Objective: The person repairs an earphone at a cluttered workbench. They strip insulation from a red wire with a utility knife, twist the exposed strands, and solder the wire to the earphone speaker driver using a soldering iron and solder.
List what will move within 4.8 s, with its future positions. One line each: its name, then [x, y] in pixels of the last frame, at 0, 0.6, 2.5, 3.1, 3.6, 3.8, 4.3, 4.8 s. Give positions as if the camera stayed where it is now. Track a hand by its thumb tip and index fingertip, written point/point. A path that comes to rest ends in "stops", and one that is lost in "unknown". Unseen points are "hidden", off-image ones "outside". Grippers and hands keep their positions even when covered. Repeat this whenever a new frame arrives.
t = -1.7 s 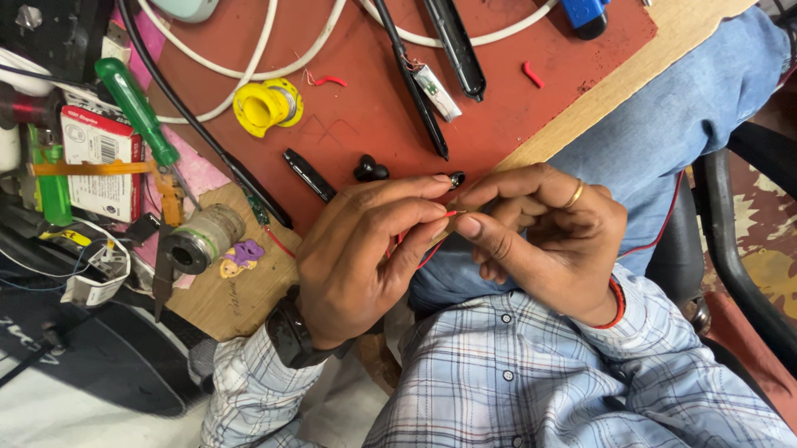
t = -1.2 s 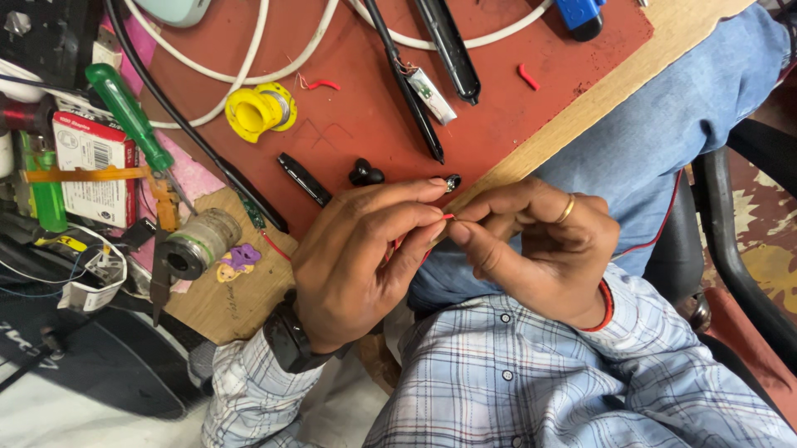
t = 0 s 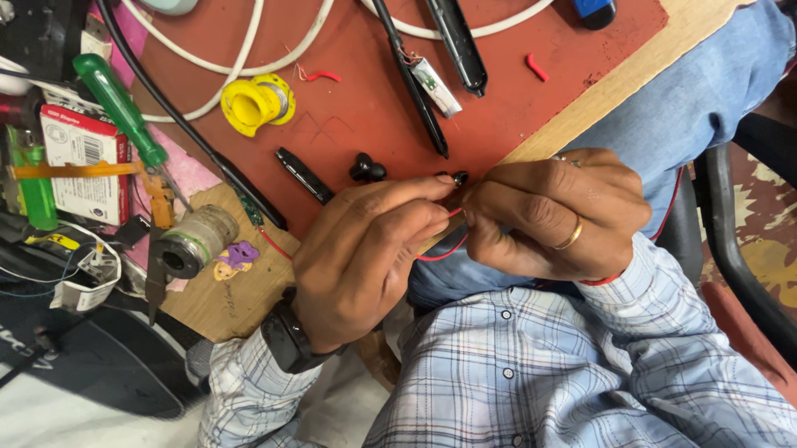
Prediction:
orange-handled soldering iron: hidden hidden hidden [700, 207] [691, 210] [689, 210] [710, 202] [718, 198]
red earphone wire: [438, 256] [408, 253] [445, 202] [443, 202] [442, 203] [442, 202] [446, 200] [452, 196]
right hand: [478, 184]/[482, 190] [550, 166]/[586, 144] unknown

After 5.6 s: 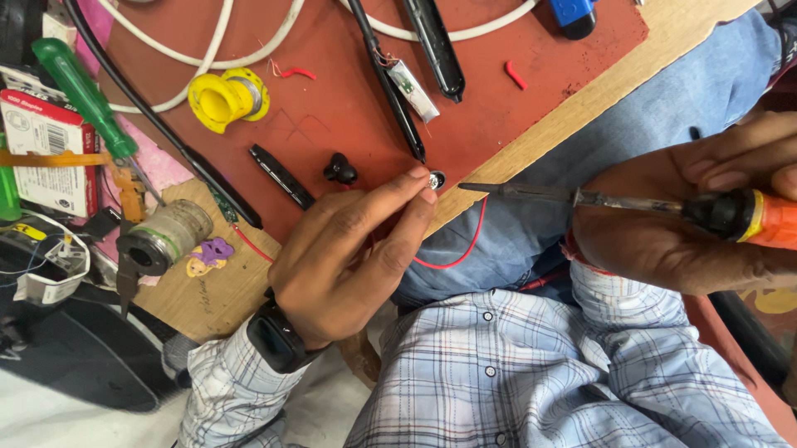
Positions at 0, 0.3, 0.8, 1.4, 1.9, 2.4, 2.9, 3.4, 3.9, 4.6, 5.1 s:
orange-handled soldering iron: [700, 210] [701, 210] [694, 209] [660, 218] [564, 223] [571, 188] [577, 196] [586, 186] [580, 210] [601, 200] [572, 173]
red earphone wire: [446, 265] [445, 262] [443, 254] [440, 255] [435, 254] [429, 255] [424, 255] [415, 253] [407, 258] [416, 244] [424, 252]
left hand: [423, 206]/[431, 184] [416, 216]/[431, 188] [414, 208]/[429, 183] [417, 207]/[430, 183] [410, 211]/[425, 186] [411, 226]/[417, 199] [412, 220]/[416, 198] [420, 216]/[414, 192] [410, 218]/[410, 188] [409, 221]/[411, 203] [419, 215]/[421, 191]
right hand: outside/[739, 199] [795, 262]/[734, 202] [779, 256]/[714, 209] [733, 289]/[729, 198] [533, 270]/[579, 286] [475, 222]/[486, 192] [507, 247]/[517, 208] [509, 251]/[489, 180] [528, 272]/[491, 180] [474, 235]/[536, 235] [479, 210]/[533, 226]

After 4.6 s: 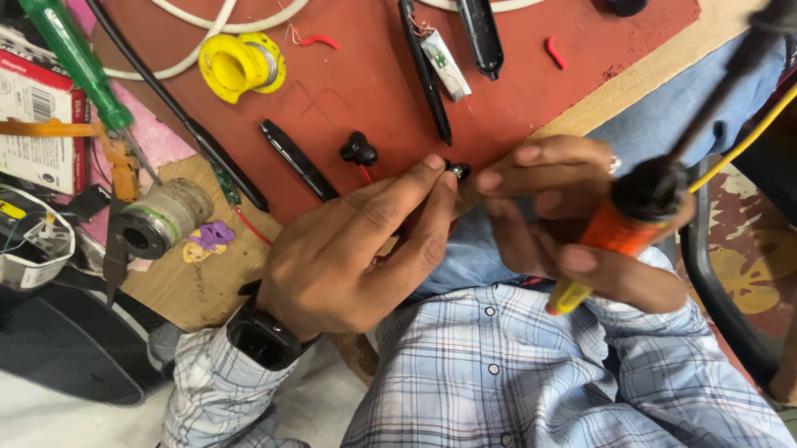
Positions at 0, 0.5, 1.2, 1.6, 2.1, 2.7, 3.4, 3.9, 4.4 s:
orange-handled soldering iron: [651, 187] [607, 160] [612, 150] [705, 235] [710, 226] [680, 225] [686, 216] [683, 232] [703, 247]
red earphone wire: [451, 229] [458, 238] [457, 240] [457, 236] [462, 234] [462, 228] [471, 224] stops
small round earphone speaker driver: [458, 171] [462, 170] [468, 164] [472, 159] stops
left hand: [443, 205]/[447, 184] [453, 199]/[458, 171] [441, 189]/[467, 163] [445, 181]/[466, 157] [447, 172]/[466, 157] [443, 177]/[466, 153] [451, 190]/[471, 166] [441, 198]/[469, 165] [440, 193]/[469, 163]
right hand: [505, 223]/[579, 222] [503, 198]/[566, 215] [487, 198]/[569, 206] [637, 286]/[680, 251] [782, 287]/[726, 235] [762, 290]/[748, 219] [767, 271]/[750, 207] [750, 280]/[736, 226] [783, 311]/[723, 240]

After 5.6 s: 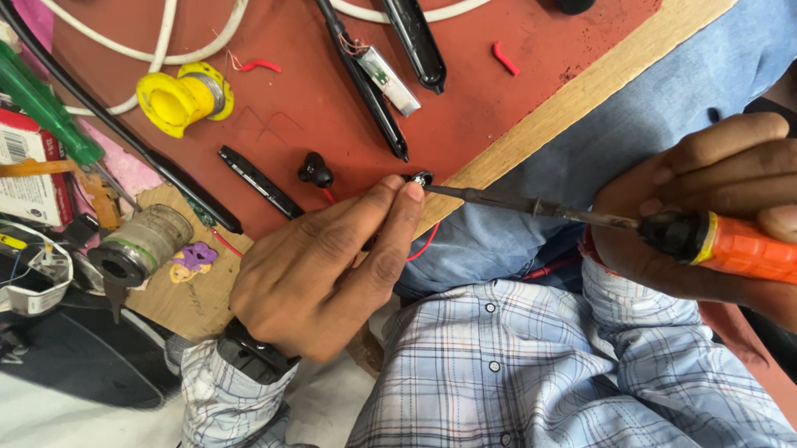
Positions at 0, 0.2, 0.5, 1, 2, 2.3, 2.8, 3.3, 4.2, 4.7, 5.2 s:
orange-handled soldering iron: [666, 233] [665, 232] [659, 241] [699, 231] [659, 237] [660, 241] [655, 238] [697, 229] outside hidden hidden
red earphone wire: [421, 251] [424, 251] [426, 251] [428, 249] [432, 247] [434, 246] [436, 247] [438, 248] [440, 294] [370, 376] [279, 443]
small round earphone speaker driver: [422, 179] [427, 178] [431, 178] [435, 174] [449, 169] [451, 168] [456, 167] [460, 167] [465, 238] outside hidden
left hand: [388, 219]/[411, 188] [387, 215]/[412, 188] [389, 201]/[414, 182] [388, 196]/[411, 178] [390, 201]/[422, 183] [390, 200]/[419, 181] [390, 200]/[421, 180] [392, 201]/[422, 178] [420, 198]/[413, 177] [295, 289]/[180, 252] [227, 387]/[64, 307]
right hand: [731, 265]/[694, 226] [734, 294]/[696, 231] [634, 223]/[679, 226] [657, 268]/[661, 241] [605, 215]/[686, 211] [637, 226]/[682, 222] [618, 237]/[737, 226] [783, 291]/[729, 218] outside unknown

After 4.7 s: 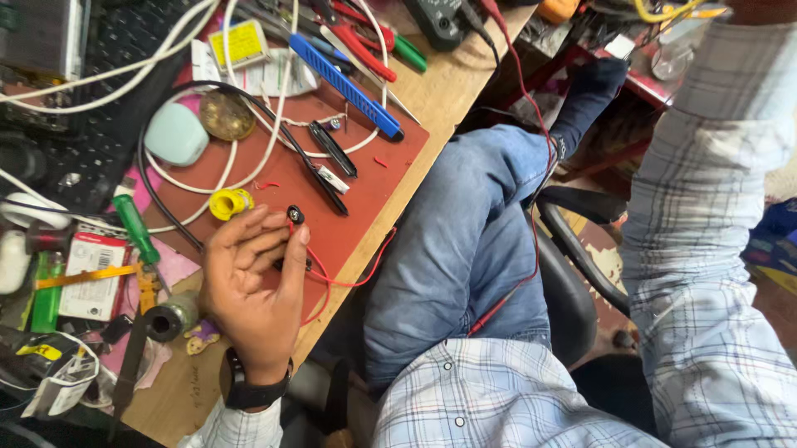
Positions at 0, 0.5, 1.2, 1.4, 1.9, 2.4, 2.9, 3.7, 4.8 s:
blue utility knife: [346, 86] [346, 86] [346, 86] [346, 86] [346, 86] [346, 86] [343, 85] [443, 277] [432, 281]
red earphone wire: [342, 284] [301, 299] [326, 280] [339, 265] [354, 289] [291, 294] [354, 274] [303, 303] [294, 314]
small round earphone speaker driver: [295, 215] [274, 232] [233, 249] [236, 239] [258, 216] [231, 225] stops
left hand: [302, 238]/[261, 210] [279, 260]/[225, 220] [253, 265]/[173, 227] [257, 252]/[181, 219] [277, 245]/[196, 201] [379, 330]/[373, 289] [350, 292]/[354, 273] [350, 290]/[346, 271] [339, 295]/[336, 279]

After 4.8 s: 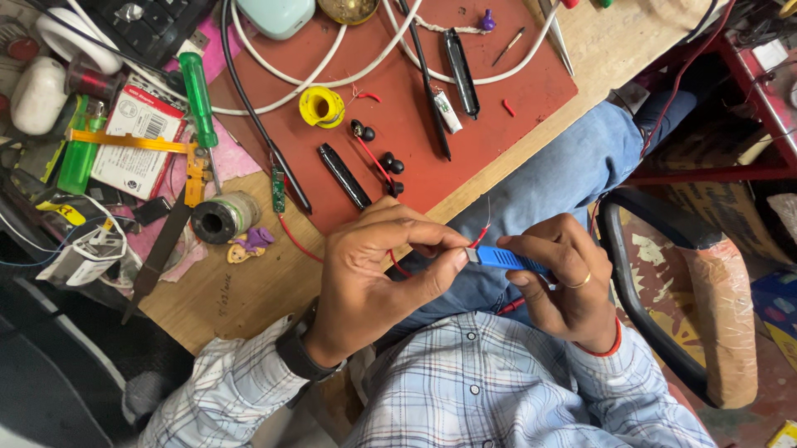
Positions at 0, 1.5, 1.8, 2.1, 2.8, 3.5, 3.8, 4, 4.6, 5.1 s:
blue utility knife: [517, 261] [508, 262] [511, 260] [509, 262] [512, 246] [767, 164] [594, 111] [660, 90] [584, 192] [682, 146]
red earphone wire: [398, 266] [409, 265] [413, 263] [470, 245] [460, 221] [471, 215] [477, 209] [478, 204] [424, 244] [479, 212]
short piece of red insulation: hidden hidden hidden hidden hidden hidden [514, 107] [504, 83] stops
left hand: [459, 260]/[461, 241] [454, 251]/[453, 237] [458, 249]/[457, 235] [458, 249]/[459, 234] [457, 227]/[452, 214] [456, 212]/[449, 208] [469, 212]/[462, 208] [466, 208]/[460, 204] [470, 214]/[465, 204] [468, 215]/[463, 206]
right hand: [506, 267]/[518, 243] [504, 274]/[508, 246] [508, 271]/[511, 245] [505, 274]/[509, 249] [474, 233]/[478, 210] [672, 111]/[669, 108] [570, 101]/[555, 97] [570, 85]/[576, 82] [503, 194]/[505, 185] [583, 146]/[585, 157]

